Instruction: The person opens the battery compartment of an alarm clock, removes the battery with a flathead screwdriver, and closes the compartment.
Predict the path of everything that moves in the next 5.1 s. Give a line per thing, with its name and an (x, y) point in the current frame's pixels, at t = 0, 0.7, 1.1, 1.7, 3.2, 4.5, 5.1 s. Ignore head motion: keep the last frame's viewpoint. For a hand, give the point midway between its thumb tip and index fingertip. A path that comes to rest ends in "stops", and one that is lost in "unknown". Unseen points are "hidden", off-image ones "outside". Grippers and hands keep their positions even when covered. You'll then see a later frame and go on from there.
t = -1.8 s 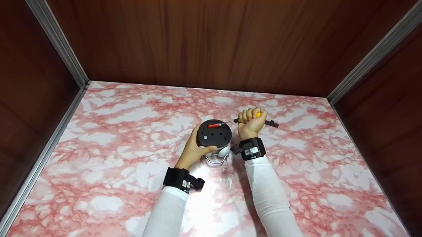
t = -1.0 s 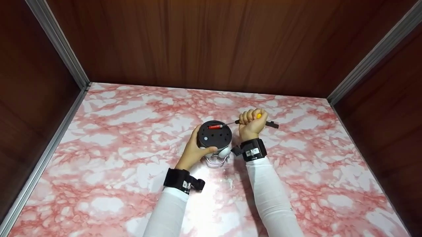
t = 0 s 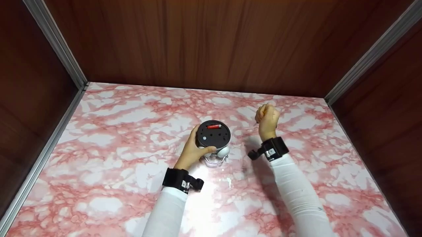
right hand: (269, 109) (276, 118) (278, 121) (278, 126) (272, 132) (254, 120) (226, 120)

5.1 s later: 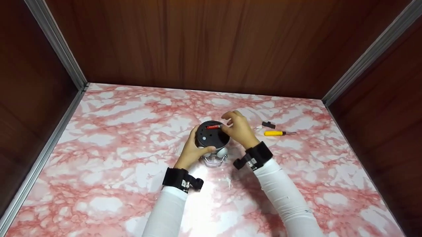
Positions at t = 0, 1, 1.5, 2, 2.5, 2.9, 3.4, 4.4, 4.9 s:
red battery: (214, 127) hidden hidden hidden hidden hidden hidden (231, 117) (246, 112)
left hand: (210, 133) (211, 133) (214, 135) stops
right hand: (225, 120) (216, 123) (216, 125) (216, 129) (216, 130) (216, 130) (214, 130) (232, 117) (248, 111)

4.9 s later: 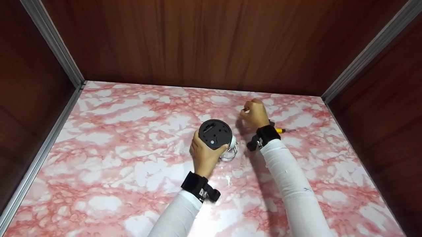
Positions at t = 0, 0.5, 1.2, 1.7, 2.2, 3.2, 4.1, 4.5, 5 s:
red battery: (245, 110) (250, 109) hidden hidden hidden (254, 113) stops
right hand: (247, 109) (252, 108) (255, 112) (255, 113) (255, 113) (236, 120) (229, 133) (229, 136) (228, 140)

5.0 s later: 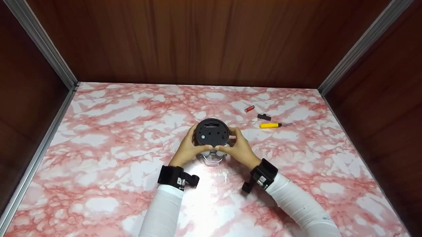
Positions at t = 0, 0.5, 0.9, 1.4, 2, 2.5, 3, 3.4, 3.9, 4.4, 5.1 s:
black battery cover: (264, 117) (264, 117) (264, 117) (263, 116) (262, 115) (261, 116) (259, 115) (258, 115) (252, 112) (237, 113) (214, 118)
right hand: (224, 136) (225, 136) (228, 132) (248, 118) (264, 111) (263, 115) (264, 113) (263, 114) (255, 108) (240, 109) (217, 113)

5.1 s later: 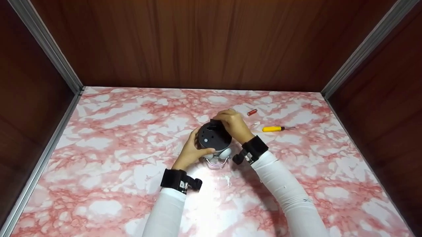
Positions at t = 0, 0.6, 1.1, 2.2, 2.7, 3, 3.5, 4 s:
right hand: (220, 116) (215, 122) (215, 122) (216, 125) (215, 126) (213, 128) (215, 130) (217, 132)

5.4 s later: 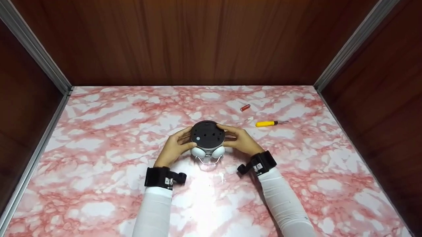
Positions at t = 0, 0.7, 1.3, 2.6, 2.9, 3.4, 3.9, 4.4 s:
white twin-bell alarm clock: (208, 139) (210, 136) (209, 129) (205, 135) stops
right hand: (223, 133) (225, 129) (225, 123) (221, 126) (222, 127) stops

